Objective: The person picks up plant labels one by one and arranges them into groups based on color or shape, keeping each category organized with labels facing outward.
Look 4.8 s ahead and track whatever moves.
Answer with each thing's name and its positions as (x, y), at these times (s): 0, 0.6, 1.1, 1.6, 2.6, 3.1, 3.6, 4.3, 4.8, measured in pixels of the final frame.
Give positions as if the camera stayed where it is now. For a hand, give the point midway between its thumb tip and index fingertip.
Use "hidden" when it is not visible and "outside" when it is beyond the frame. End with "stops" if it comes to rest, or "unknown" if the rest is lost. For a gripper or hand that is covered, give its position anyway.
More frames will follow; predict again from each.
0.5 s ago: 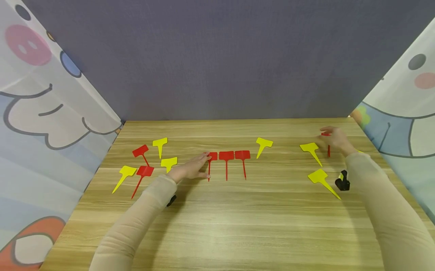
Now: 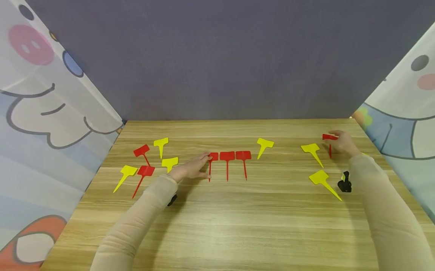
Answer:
red T-shaped plant label: (330, 139) (330, 139) (330, 140) (329, 139) (329, 141) (329, 141) (330, 140) (331, 134) (315, 135)

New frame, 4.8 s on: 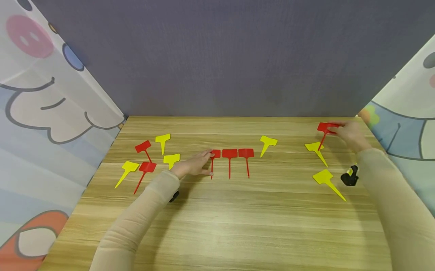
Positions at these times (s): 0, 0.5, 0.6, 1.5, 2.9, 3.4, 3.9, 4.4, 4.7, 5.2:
red T-shaped plant label: (322, 135) (306, 135) (301, 138) (273, 148) (266, 156) stops

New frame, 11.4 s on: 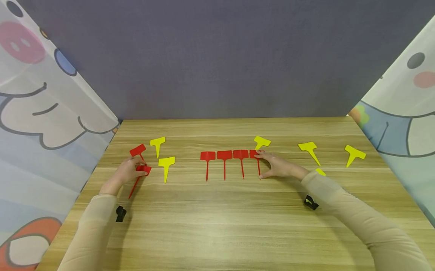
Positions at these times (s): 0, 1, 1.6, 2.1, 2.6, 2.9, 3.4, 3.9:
red T-shaped plant label: (141, 173) (141, 172) (141, 173) (142, 171) (141, 171) (140, 171) (149, 166) (168, 160)
left hand: (141, 171) (141, 171) (140, 173) (141, 172) (138, 169) (137, 168) (145, 161) (166, 155)

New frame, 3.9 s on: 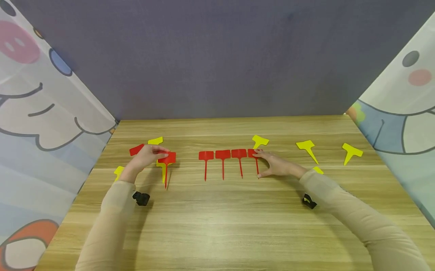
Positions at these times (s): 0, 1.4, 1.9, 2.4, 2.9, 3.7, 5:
red T-shaped plant label: (167, 160) (189, 158) stops
left hand: (165, 155) (188, 152) (189, 153) (190, 154) (191, 155) (188, 152) (144, 148)

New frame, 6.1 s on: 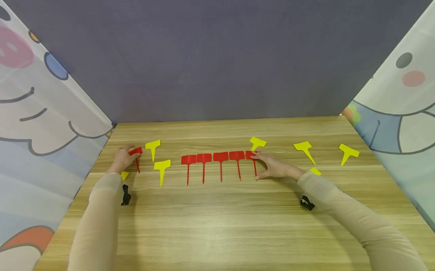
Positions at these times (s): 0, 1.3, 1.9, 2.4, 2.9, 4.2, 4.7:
red T-shaped plant label: (136, 154) (135, 154) (135, 154) (135, 153) (135, 153) (159, 151) (171, 155)
left hand: (130, 150) (128, 153) (129, 154) (128, 154) (127, 150) (152, 147) (165, 150)

